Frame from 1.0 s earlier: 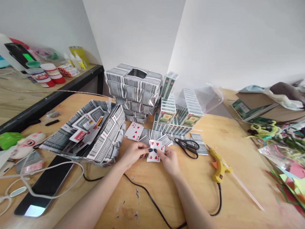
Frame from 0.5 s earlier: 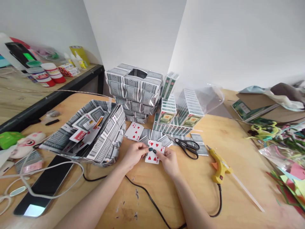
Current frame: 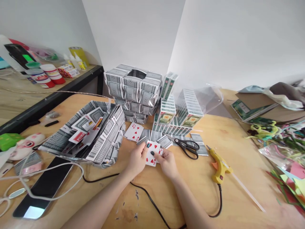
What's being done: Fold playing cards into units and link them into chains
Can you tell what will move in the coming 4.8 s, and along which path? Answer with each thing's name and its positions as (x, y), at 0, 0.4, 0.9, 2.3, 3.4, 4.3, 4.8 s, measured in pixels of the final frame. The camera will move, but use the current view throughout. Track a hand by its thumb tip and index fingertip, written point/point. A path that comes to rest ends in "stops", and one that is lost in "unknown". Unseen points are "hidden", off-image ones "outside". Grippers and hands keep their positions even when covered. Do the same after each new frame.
pair of red heart playing cards: (153, 153) (153, 154) (155, 151) (155, 150) (156, 147) (156, 147) (159, 149)
left hand: (147, 147)/(144, 154) (148, 148)/(144, 157) (151, 150)/(146, 158) (150, 150)/(145, 157) (150, 153)/(150, 159) (150, 153)/(149, 157) (152, 156)/(152, 159)
right hand: (154, 153)/(153, 155) (155, 153)/(155, 157) (157, 151)/(156, 153) (157, 151)/(155, 152) (162, 149)/(159, 146) (161, 149)/(159, 149) (162, 150)/(162, 151)

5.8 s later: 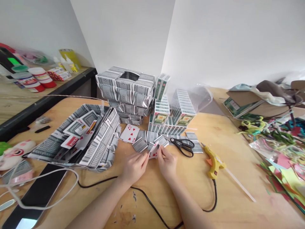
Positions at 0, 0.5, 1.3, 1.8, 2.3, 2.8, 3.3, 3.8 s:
pair of red heart playing cards: (154, 151) (155, 151) (153, 148) (151, 147) (149, 146) (149, 147) (150, 150) (144, 153)
left hand: (147, 156)/(148, 158) (148, 157)/(150, 156) (147, 156)/(148, 160) (147, 154)/(147, 158) (145, 151)/(144, 157) (145, 149)/(144, 157) (147, 151)/(143, 160) (150, 151)/(147, 148)
right hand: (160, 149)/(156, 148) (162, 148)/(158, 154) (157, 151)/(155, 149) (156, 151)/(153, 147) (155, 150)/(154, 148) (158, 147)/(157, 149) (154, 150)/(156, 152) (148, 155)/(149, 158)

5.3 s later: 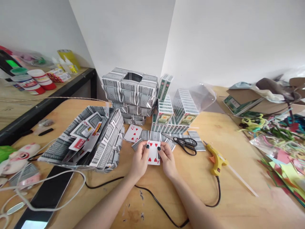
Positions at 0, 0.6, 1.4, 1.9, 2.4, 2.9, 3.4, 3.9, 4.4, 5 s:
pair of red heart playing cards: (153, 153) (152, 155) (152, 157) (152, 159) (151, 161) (152, 155) (151, 158) (150, 160) (151, 158) (151, 150)
left hand: (148, 149)/(149, 143) (147, 149)/(150, 147) (147, 150)/(150, 150) (145, 151)/(149, 152) (146, 152)/(151, 153) (149, 148)/(151, 147) (149, 150)/(151, 150) (147, 148)/(148, 151) (148, 148)/(150, 149) (149, 150)/(148, 152)
right hand: (159, 149)/(158, 147) (158, 149)/(156, 149) (158, 151)/(156, 151) (159, 152)/(156, 151) (156, 150)/(157, 158) (157, 150)/(153, 153) (154, 152)/(155, 156) (156, 155)/(152, 153) (155, 151)/(156, 155) (157, 150)/(158, 148)

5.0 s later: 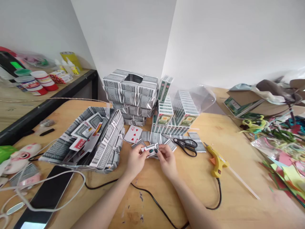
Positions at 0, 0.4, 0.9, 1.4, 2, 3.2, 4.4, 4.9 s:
pair of red heart playing cards: (151, 151) (152, 152) (151, 150) (152, 155) (151, 157) (151, 158) (148, 158) (151, 159)
left hand: (149, 151)/(148, 153) (152, 150)/(151, 150) (146, 146)/(148, 146) (147, 150)/(151, 150) (147, 152)/(150, 151) (147, 150)/(148, 147) (148, 148)/(150, 149) (150, 153)/(154, 150)
right hand: (157, 151)/(158, 149) (158, 149)/(159, 147) (155, 153)/(157, 155) (156, 152)/(155, 153) (156, 153)/(155, 155) (155, 151)/(154, 159) (154, 153)/(149, 158) (154, 156)/(152, 160)

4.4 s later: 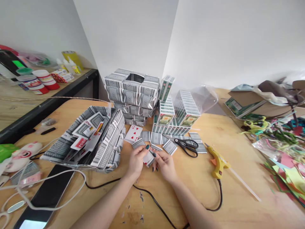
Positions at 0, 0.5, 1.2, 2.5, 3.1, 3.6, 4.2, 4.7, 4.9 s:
pair of red heart playing cards: (149, 158) (152, 159) (149, 158) (151, 158) (149, 155) (152, 153) stops
left hand: (149, 148)/(151, 149) (151, 153)/(155, 150) (149, 149)/(151, 152) (149, 153)/(152, 153) (147, 148)/(149, 148) (148, 150)/(148, 154) (146, 147)/(146, 142) (146, 148)/(148, 141) (147, 149)/(149, 143)
right hand: (155, 153)/(149, 158) (155, 156)/(152, 160) (153, 161)/(144, 156) (153, 154)/(148, 158) (154, 157)/(147, 154) (153, 154)/(156, 153) (155, 152)/(154, 158) (157, 156)/(156, 153) (158, 157)/(156, 154)

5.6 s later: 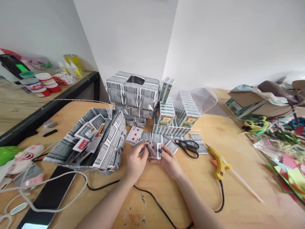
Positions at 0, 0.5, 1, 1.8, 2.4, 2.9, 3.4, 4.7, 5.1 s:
left hand: (146, 149)/(147, 144) (150, 151)/(150, 149) (158, 160)/(154, 161) (153, 159)/(152, 163) (153, 158)/(154, 162) (160, 161)/(157, 156) (159, 161)/(158, 144) (153, 153)/(153, 142) (155, 153)/(158, 145)
right hand: (161, 152)/(158, 148) (165, 149)/(163, 143) (163, 150)/(162, 143) (159, 153)/(159, 146) (156, 155)/(157, 147) (160, 153)/(158, 147) (159, 154)/(158, 147) (154, 158)/(159, 145) (156, 157)/(159, 146)

